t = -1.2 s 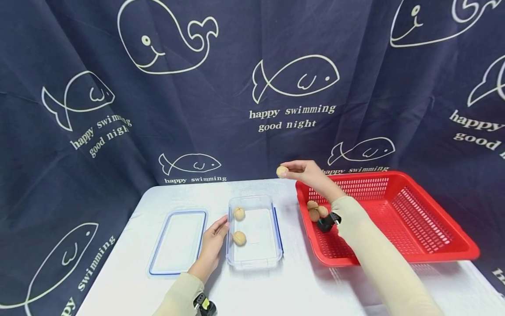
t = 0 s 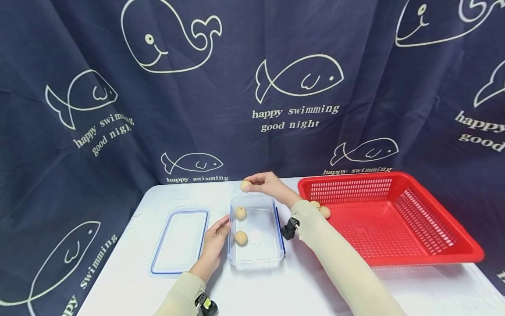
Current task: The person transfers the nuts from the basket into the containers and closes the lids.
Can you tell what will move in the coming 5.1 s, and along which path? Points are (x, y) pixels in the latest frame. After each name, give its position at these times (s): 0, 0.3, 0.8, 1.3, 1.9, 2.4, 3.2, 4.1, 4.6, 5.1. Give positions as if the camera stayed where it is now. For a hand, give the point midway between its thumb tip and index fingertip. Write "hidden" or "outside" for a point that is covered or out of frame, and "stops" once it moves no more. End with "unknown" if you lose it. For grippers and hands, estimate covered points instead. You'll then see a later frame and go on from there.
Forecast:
tan walnut: (246, 186) (243, 191) (237, 196) (237, 205) (238, 213) (239, 224) stops
right hand: (249, 186) (245, 192) (239, 196) (240, 204) (240, 213) (241, 217) (242, 202) (268, 184) (289, 179) (309, 180)

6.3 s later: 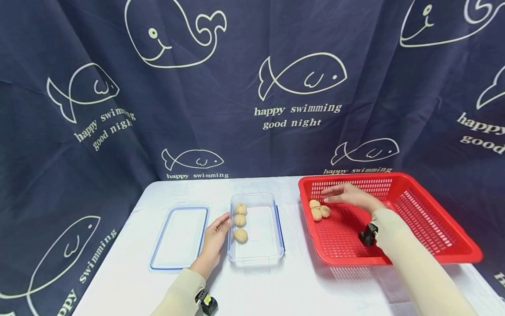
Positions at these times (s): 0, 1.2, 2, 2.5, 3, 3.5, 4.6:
tan walnut: (325, 212) (325, 211) (325, 210) (326, 209) (325, 201) (322, 192) (294, 188)
right hand: (329, 198) (329, 212) (330, 212) (331, 211) (330, 203) (329, 192) (300, 190)

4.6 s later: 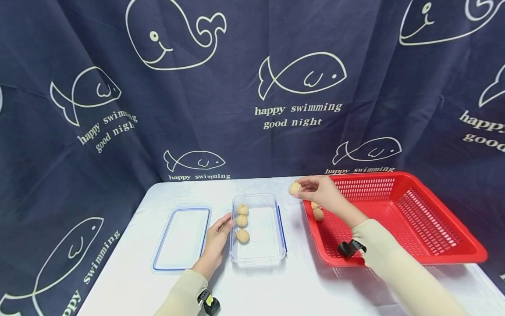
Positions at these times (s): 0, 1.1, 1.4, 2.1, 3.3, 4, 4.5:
tan walnut: (295, 189) (249, 218) (244, 228) (246, 255) stops
right hand: (301, 190) (253, 221) (249, 230) (252, 240) (259, 198) (286, 178) (307, 174)

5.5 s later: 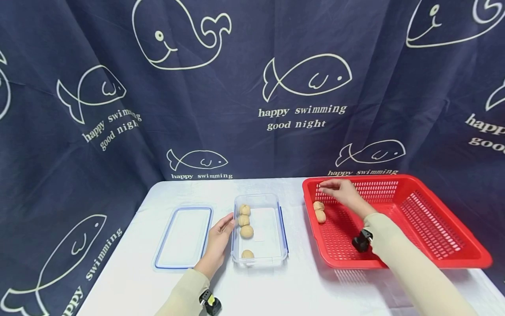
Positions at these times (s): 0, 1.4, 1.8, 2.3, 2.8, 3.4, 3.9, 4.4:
tan walnut: (319, 206) (318, 209) (318, 209) (318, 207) (320, 198) (322, 189) (320, 184) (309, 181)
right hand: (326, 189) (322, 210) (321, 210) (322, 207) (323, 200) (327, 190) (325, 184) (314, 180)

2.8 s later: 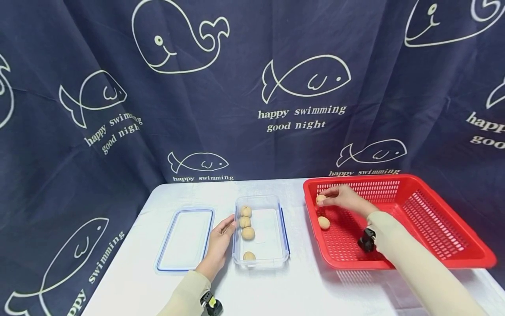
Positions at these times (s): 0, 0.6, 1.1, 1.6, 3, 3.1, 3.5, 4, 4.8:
tan walnut: (320, 199) (323, 190) (321, 185) (309, 182) (255, 209) (253, 211) (252, 228) (249, 238) (245, 244)
right hand: (324, 200) (328, 191) (326, 184) (315, 181) (257, 210) (256, 212) (255, 228) (252, 240) (253, 237)

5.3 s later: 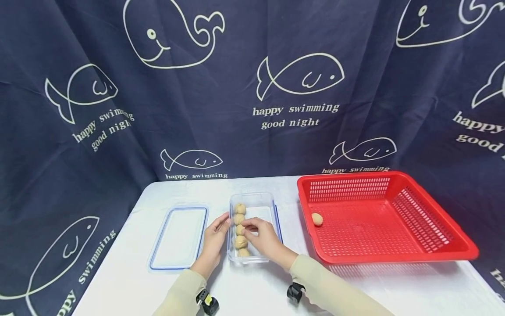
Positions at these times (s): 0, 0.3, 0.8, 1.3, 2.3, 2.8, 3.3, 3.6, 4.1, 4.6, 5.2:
tan walnut: (317, 219) (317, 219) (317, 219) (317, 219) (317, 219) (317, 219) (317, 219) (317, 219) (317, 216) (318, 209) (317, 193)
right hand: (246, 229) (246, 225) (259, 193) (293, 168) (320, 180) (319, 198) (319, 216) (320, 218) (321, 215) (322, 209) (323, 193)

